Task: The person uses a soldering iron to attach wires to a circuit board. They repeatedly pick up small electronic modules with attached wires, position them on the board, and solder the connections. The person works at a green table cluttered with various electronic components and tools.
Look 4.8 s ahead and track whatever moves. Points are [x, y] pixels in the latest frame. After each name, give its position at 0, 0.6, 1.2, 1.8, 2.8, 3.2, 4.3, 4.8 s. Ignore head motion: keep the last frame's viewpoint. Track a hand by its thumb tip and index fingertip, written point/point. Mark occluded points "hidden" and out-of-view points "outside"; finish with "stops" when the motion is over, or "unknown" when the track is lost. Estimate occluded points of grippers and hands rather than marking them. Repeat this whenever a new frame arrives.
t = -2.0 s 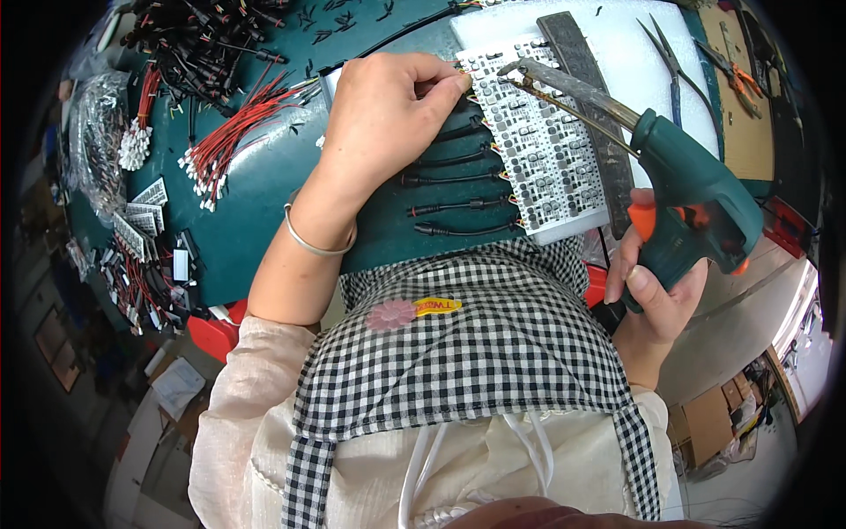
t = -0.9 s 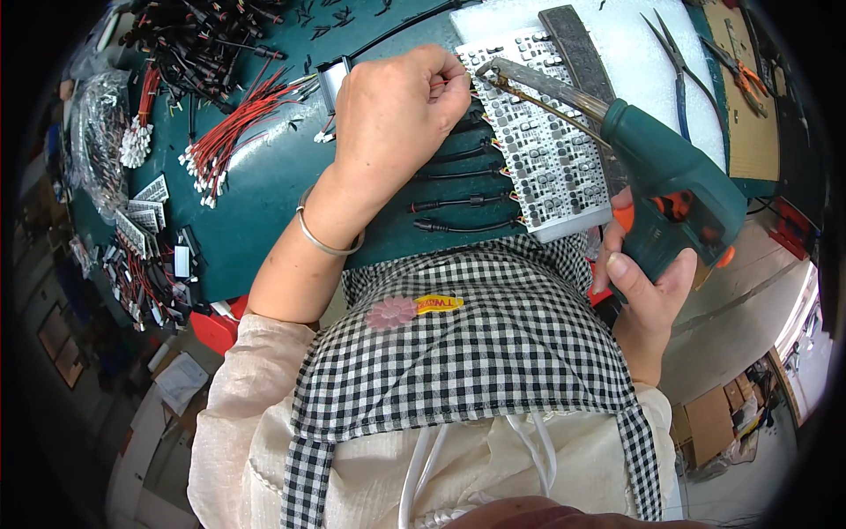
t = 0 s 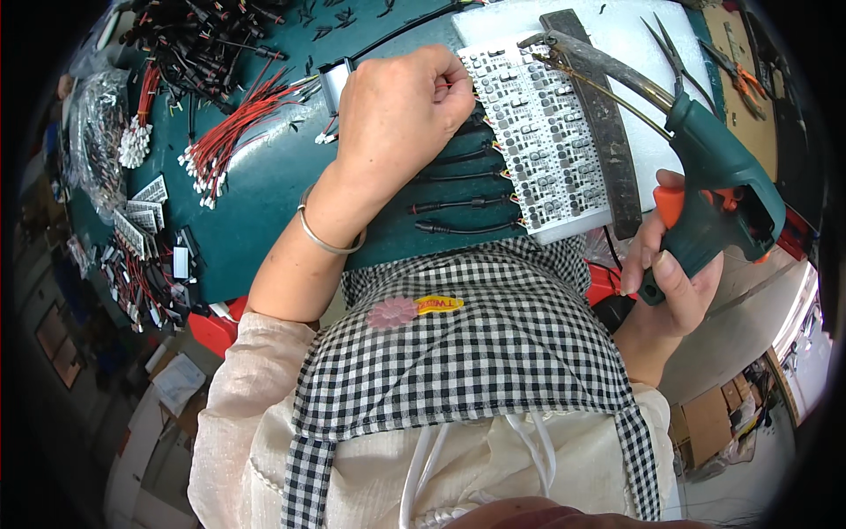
green soldering gun: [707, 148] [704, 154] [729, 162] [723, 147] [737, 157] [728, 141] [640, 142] [693, 203]
small black rectangular module housing: hidden hidden outside [638, 213] [621, 243] [615, 222] [527, 228] hidden
red and black wire with white plug: [446, 86] [417, 97] [389, 109] [389, 109] [389, 109] [389, 109] [389, 109] hidden
red and black wire with white plug: hidden hidden hidden hidden [206, 144] [503, 227] [563, 202] [438, 107]
left hand: [460, 82]/[452, 80] [433, 96]/[426, 92] outside [567, 239]/[596, 236] [205, 143]/[199, 128] [535, 228]/[532, 230] [539, 212]/[540, 209] [460, 104]/[444, 100]
right hand: [663, 253]/[666, 171] [660, 257]/[662, 174] [676, 257]/[685, 172] [665, 244]/[676, 155] [639, 273]/[685, 157] [632, 263]/[668, 139] [525, 259]/[587, 152] [640, 299]/[648, 205]

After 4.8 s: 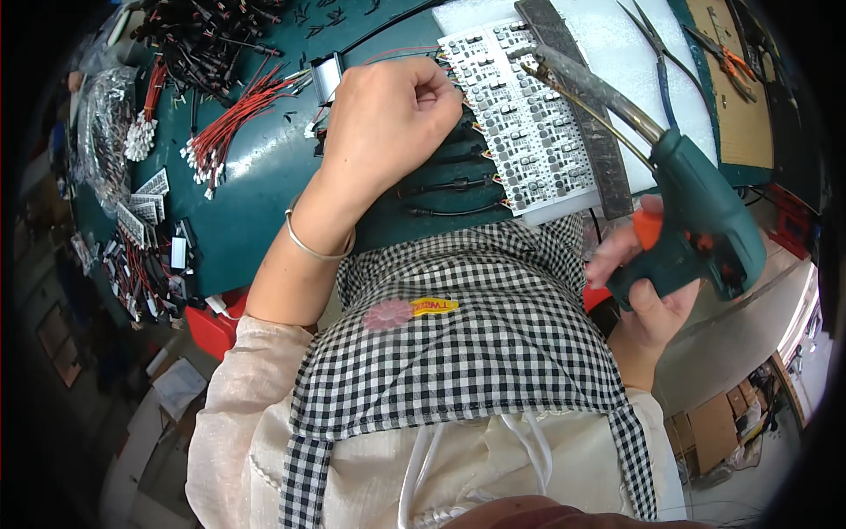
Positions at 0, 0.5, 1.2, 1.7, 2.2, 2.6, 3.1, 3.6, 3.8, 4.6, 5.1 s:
green soldering gun: [690, 179] [662, 170] [628, 155] [682, 149] [650, 160] [636, 157] [633, 156] [621, 156] [617, 155] [731, 156] [747, 165]
red and black wire with white plug: [430, 98] [425, 80] [427, 76] [425, 75] [423, 78] [432, 84] [467, 94] [463, 95] [462, 95] [421, 88] [396, 85]
left hand: [450, 95]/[436, 92] [450, 85]/[433, 87] [457, 85]/[437, 90] [451, 84]/[439, 83] [450, 86]/[434, 89] [457, 84]/[442, 81] [462, 85]/[445, 79] [460, 85]/[446, 83] [455, 84]/[445, 83] [444, 91]/[442, 91] outside
right hand: [641, 281]/[644, 189] [629, 276]/[642, 192] [603, 254]/[612, 205] [645, 259]/[650, 187] [625, 261]/[638, 192] [607, 268]/[626, 196] [609, 260]/[620, 209] [596, 268]/[605, 231] [600, 263]/[612, 219] [685, 256]/[679, 171] [689, 254]/[697, 171]

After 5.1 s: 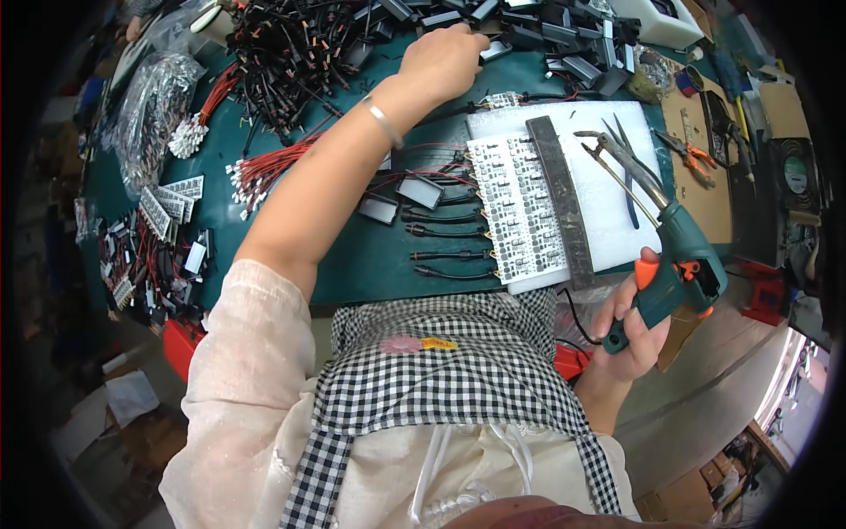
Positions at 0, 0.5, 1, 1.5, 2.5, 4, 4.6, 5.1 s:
green soldering gun: [683, 238] [653, 209] [647, 195] [648, 197] [640, 206] [664, 213] [643, 209] [633, 243]
small black rectangular module housing: hidden [570, 247] [554, 255] [557, 267] [549, 277] [568, 265] [535, 269] hidden
red and black wire with white plug: hidden hidden [282, 170] [321, 216] [328, 180] [482, 264] [533, 264] [456, 200]
red and black wire with white plug: hidden hidden hidden [315, 271] [326, 197] stops
left hand: [478, 70]/[477, 57] [559, 243]/[539, 247] [275, 187]/[265, 189] [289, 244]/[280, 234] [320, 181]/[309, 175] [507, 258]/[506, 260] [523, 259]/[523, 255] [475, 196]/[465, 194]
right hand: [635, 308]/[646, 250] [534, 256]/[616, 207] [558, 274]/[613, 212] [562, 284]/[614, 216] [555, 292]/[605, 220] [590, 283]/[623, 214] [538, 288]/[598, 216] [568, 319]/[594, 257]

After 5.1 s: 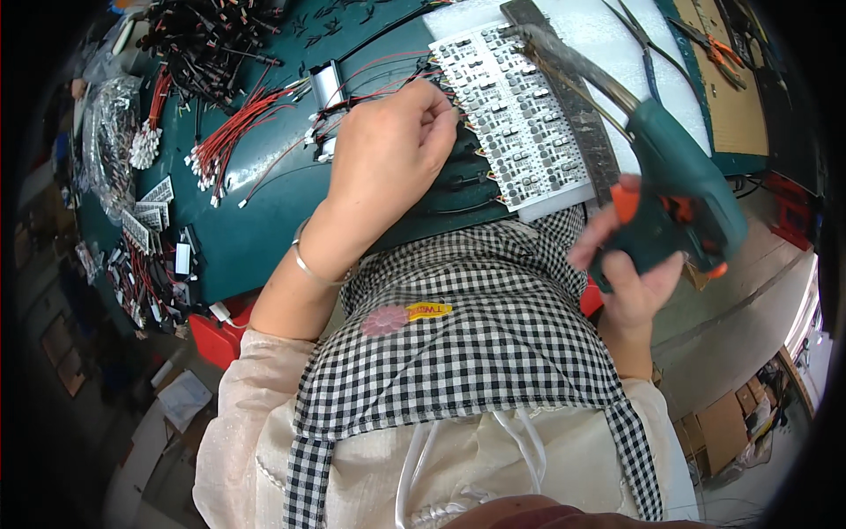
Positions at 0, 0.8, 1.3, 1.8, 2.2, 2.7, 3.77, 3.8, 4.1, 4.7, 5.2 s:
green soldering gun: [671, 153] [644, 196] [628, 191] [662, 185] [628, 183] [648, 176] [672, 175] [672, 176] [663, 181] [642, 177] [635, 171]
red and black wire with white plug: [430, 122] [442, 125] [443, 123] [444, 123] [444, 121] [445, 121] [444, 119] [446, 114] [450, 118] [438, 121] [439, 112]
right hand: [596, 259]/[621, 172] [609, 279]/[619, 221] [594, 276]/[607, 226] [622, 280]/[629, 212] [600, 263]/[614, 211] [616, 270]/[627, 200] [639, 278]/[641, 201] [639, 279]/[642, 201] [632, 283]/[644, 204] [613, 279]/[632, 199] [610, 272]/[625, 204]

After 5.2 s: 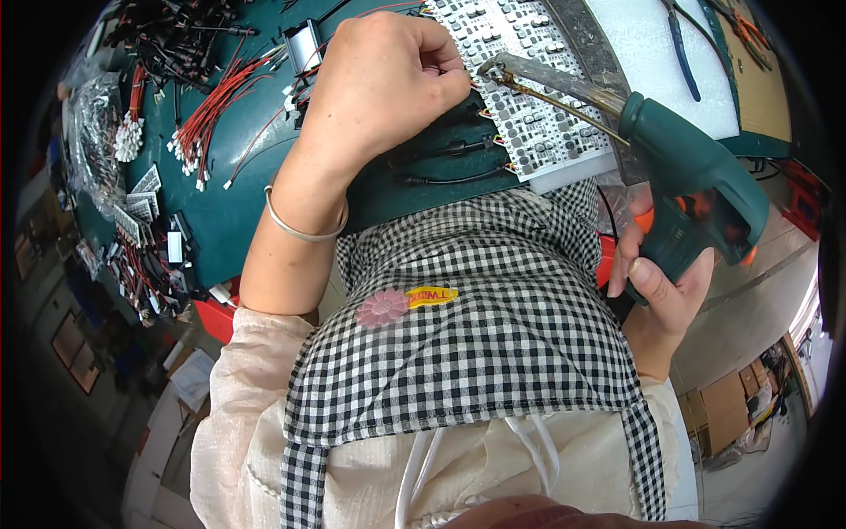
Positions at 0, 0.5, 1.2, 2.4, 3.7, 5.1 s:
green soldering gun: [668, 143] [655, 137] [719, 132] [736, 132] [777, 149] [775, 114]
small black rectangular module housing: hidden hidden hidden hidden outside [675, 173]
red and black wire with white plug: [439, 69] [438, 69] [439, 69] [389, 88] hidden hidden
red and black wire with white plug: [266, 130] [266, 130] [266, 130] [266, 130] outside [628, 181]
left hand: [460, 72]/[453, 74] [448, 71]/[442, 71] [451, 73]/[446, 70] [284, 133]/[262, 99] outside [576, 176]/[577, 174]
right hand: [639, 258]/[654, 178] [631, 256]/[648, 183] [689, 249]/[681, 159] [700, 254]/[686, 151] [625, 188]/[716, 120] [713, 214]/[712, 94]

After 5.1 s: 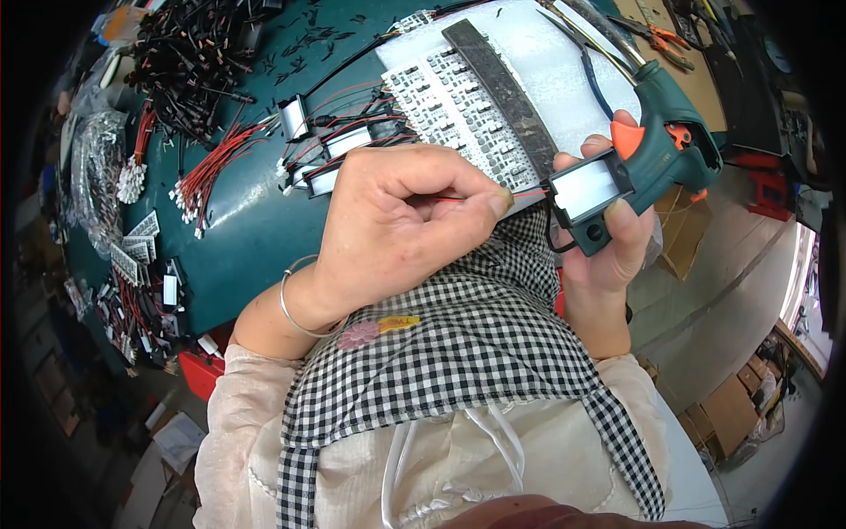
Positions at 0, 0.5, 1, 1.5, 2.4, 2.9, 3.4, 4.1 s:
green soldering gun: [668, 106] [675, 111] [629, 103] [591, 132] [620, 209] [609, 203] [592, 196] [593, 195]
small black rectangular module housing: [587, 188] [574, 193] [529, 196] hidden hidden hidden hidden hidden
red and black wire with white plug: [518, 193] [519, 197] [521, 193] [462, 146] [403, 166] stops
left hand: [493, 203]/[495, 202] [494, 207]/[497, 207] [512, 207]/[513, 190] [452, 160]/[459, 148] [414, 164]/[404, 165] stops
right hand: [618, 207]/[616, 114] [599, 218]/[617, 117] [519, 224]/[576, 121] [484, 244]/[542, 140] [592, 303]/[598, 226] [584, 299]/[588, 230] [572, 288]/[580, 221] [572, 292]/[579, 235]

